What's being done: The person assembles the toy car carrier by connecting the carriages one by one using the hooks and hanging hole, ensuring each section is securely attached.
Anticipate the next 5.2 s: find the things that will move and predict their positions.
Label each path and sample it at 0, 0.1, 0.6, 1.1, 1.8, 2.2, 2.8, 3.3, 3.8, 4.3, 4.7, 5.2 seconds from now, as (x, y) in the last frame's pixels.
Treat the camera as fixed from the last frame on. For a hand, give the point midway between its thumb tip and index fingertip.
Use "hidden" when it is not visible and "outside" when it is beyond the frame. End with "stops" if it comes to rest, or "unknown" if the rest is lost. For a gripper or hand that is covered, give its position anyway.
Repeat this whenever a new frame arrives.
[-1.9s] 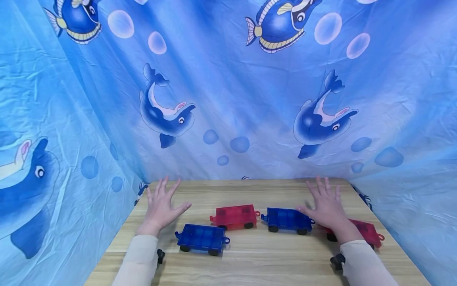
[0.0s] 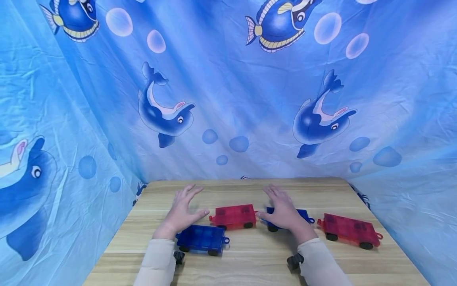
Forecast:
blue toy carriage: (202, 239) (202, 239) (202, 239) (202, 239) (199, 234) (198, 231) (193, 227) (190, 222) (188, 219) (186, 217) stops
left hand: (201, 201) (203, 203) (208, 218) (206, 231) (203, 231) (203, 234) (198, 227) (194, 222) (192, 216) (190, 214) (188, 215) (187, 217)
right hand: (257, 202) (255, 203) (246, 212) (244, 217) (246, 218) (247, 218) (247, 220) (246, 220) (244, 222) (242, 223) (237, 222) (236, 223)

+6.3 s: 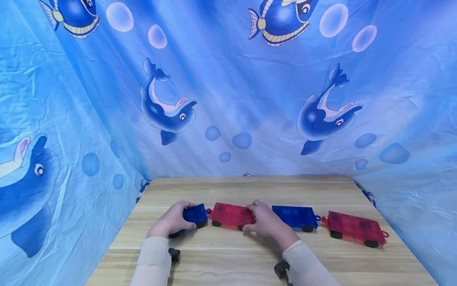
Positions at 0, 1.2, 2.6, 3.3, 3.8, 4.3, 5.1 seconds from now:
blue toy carriage: (187, 218) (185, 219) (175, 219) stops
red toy carriage: (232, 216) (223, 215) stops
blue toy carriage: (295, 218) (295, 218) (293, 217) (291, 215) (285, 213) (281, 213) (280, 213)
left hand: (191, 217) (187, 218) (177, 216) (190, 205) (209, 200) (222, 205) (226, 218)
right hand: (240, 220) (249, 214) (279, 217) (277, 215) (270, 213) (267, 212) (266, 212)

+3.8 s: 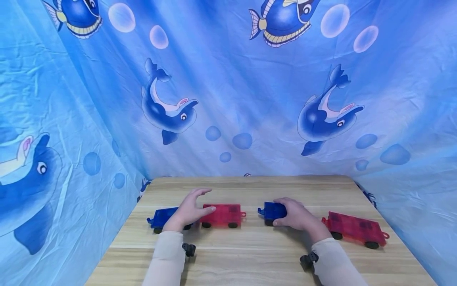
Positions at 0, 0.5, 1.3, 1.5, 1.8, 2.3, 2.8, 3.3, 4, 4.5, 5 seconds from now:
blue toy carriage: (172, 219) (172, 219) (172, 219) (172, 219) (169, 219) (165, 220) stops
red toy carriage: (221, 215) (221, 215) (222, 216) (221, 216) (219, 215) (215, 216) stops
blue toy carriage: (285, 214) (281, 213) (280, 213) (278, 214) (277, 215) (274, 216) (268, 216) (263, 216) (258, 216) stops
left hand: (209, 200) (222, 205) (226, 217) (225, 217) (222, 217) (219, 217) (215, 215) stops
right hand: (270, 213) (267, 212) (266, 212) (264, 213) (263, 213) (259, 215) (253, 216) (248, 216) (243, 216) unknown

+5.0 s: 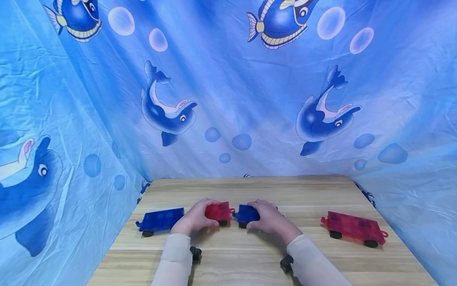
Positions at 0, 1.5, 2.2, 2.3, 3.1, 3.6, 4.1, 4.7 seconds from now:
right hand: (243, 216) (244, 216) (260, 213) (264, 212) (307, 211) (328, 218) (332, 225) (326, 224)

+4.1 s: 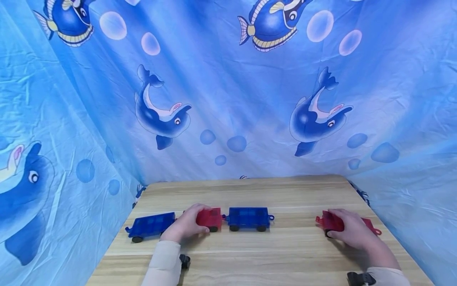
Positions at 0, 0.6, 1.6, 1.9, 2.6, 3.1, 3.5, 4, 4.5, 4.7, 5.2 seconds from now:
red toy carriage: (348, 227) (342, 225) (326, 221) (324, 221) (315, 219) (312, 219) (309, 221) (309, 223) stops
left hand: (206, 222) (207, 220) (224, 214) (228, 214) (243, 218) (250, 218) (253, 220) (254, 222) (257, 222) stops
right hand: (327, 224) (321, 223) (306, 219) (305, 218) (295, 217) (291, 218) (289, 220) (288, 222) stops

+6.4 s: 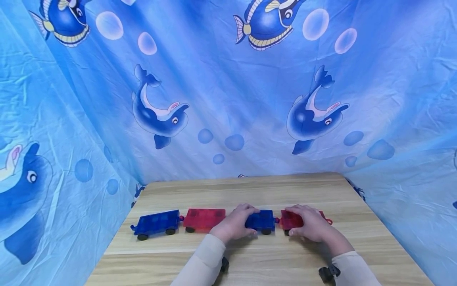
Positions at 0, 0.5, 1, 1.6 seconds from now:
blue toy carriage: (157, 224) (160, 223) (163, 225) (166, 226)
red toy carriage: (205, 220) (207, 220) (216, 220) (217, 223)
blue toy carriage: (255, 221) (257, 220) (261, 221) (266, 222)
red toy carriage: (303, 222) (306, 221) (311, 222) (317, 222)
left hand: (255, 224) (237, 221) (212, 220) (208, 225)

